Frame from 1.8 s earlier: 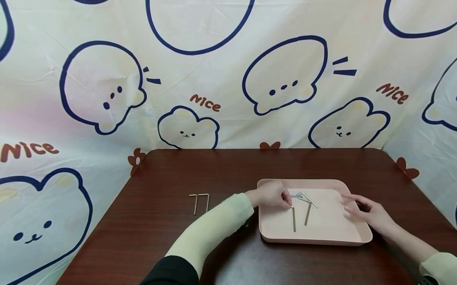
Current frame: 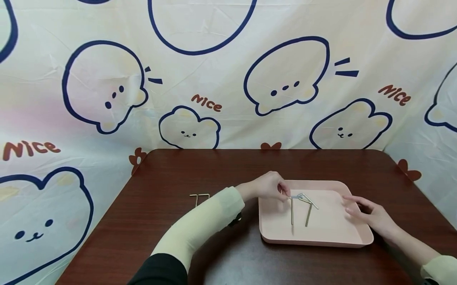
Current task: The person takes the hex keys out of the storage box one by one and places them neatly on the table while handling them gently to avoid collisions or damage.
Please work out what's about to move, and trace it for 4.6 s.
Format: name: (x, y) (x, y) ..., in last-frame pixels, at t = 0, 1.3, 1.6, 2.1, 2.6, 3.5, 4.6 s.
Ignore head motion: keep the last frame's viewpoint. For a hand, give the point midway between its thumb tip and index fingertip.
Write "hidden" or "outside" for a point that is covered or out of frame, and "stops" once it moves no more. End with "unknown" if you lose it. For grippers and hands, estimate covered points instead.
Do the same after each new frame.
gold hex key: (292, 209) (261, 198) (251, 195) (237, 194) (229, 200) (222, 203) (221, 205)
left hand: (282, 198) (253, 187) (243, 186) (229, 186) (220, 191) (214, 195) (213, 196)

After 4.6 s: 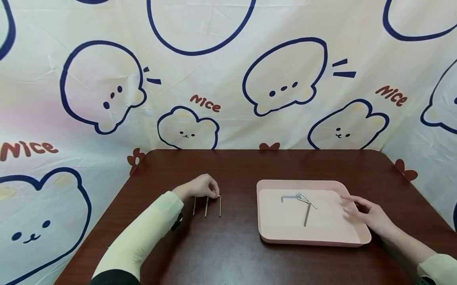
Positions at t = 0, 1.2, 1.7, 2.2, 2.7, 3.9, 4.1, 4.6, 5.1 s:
left hand: (212, 197) (217, 195) (234, 193) (254, 192) (269, 193) (282, 197) (282, 198) (282, 202) (280, 201)

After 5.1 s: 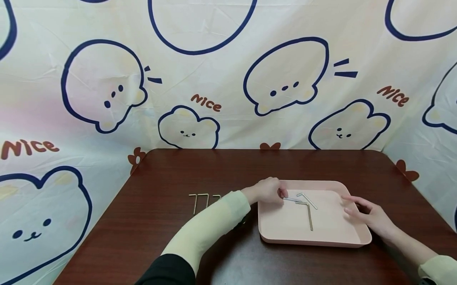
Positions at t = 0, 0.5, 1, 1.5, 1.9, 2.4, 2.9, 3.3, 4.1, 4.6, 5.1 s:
thick silver hex key: (291, 200) (285, 208) (285, 210) (284, 210) (285, 210) (282, 209) (282, 209) (285, 208) (282, 205) (275, 202) (267, 203)
left hand: (280, 201) (278, 200) (279, 203) (278, 203) (279, 202) (280, 202) (281, 201) (279, 200) (274, 197) (267, 195) (259, 195)

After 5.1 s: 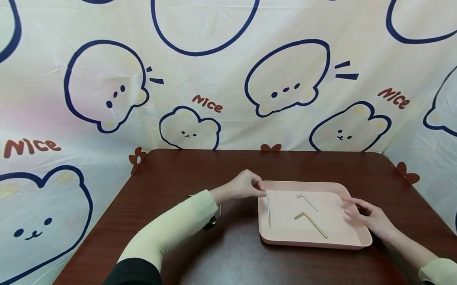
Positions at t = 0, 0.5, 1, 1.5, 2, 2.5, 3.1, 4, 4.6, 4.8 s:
thick silver hex key: (268, 203) (256, 201) (244, 198) (235, 197) (232, 204) (230, 204) (230, 204) (231, 201) stops
left hand: (260, 195) (248, 193) (236, 191) (228, 192) (226, 198) (224, 198) (224, 198) (252, 192) (271, 195) (276, 196)

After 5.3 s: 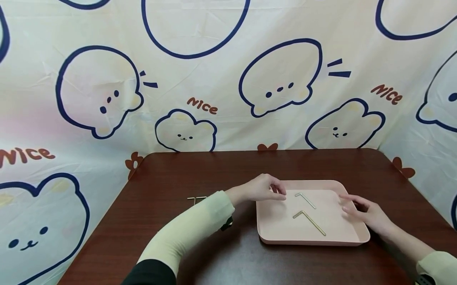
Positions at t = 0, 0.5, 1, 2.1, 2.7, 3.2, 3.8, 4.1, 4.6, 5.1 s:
long gold hex key: (311, 219) (311, 219) (311, 219) (303, 224) (301, 223) (299, 218) (300, 215) (298, 213) (295, 211) (286, 207)
left hand: (280, 198) (289, 204) (291, 208) (291, 214) (287, 213) (286, 207) (285, 203) (285, 201) (281, 200) (272, 197)

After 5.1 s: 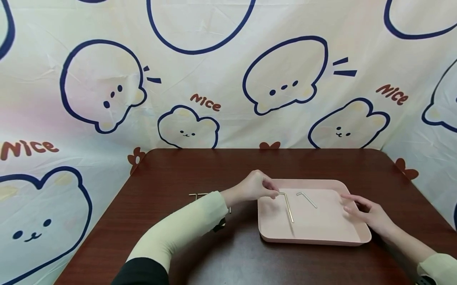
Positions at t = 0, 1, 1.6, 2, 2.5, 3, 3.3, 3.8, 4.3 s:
long gold hex key: (288, 206) (263, 195) (247, 193) (242, 196) (240, 201) stops
left hand: (273, 195) (250, 185) (234, 184) (230, 187) (229, 192) (230, 193) (229, 193) (231, 190) (245, 182)

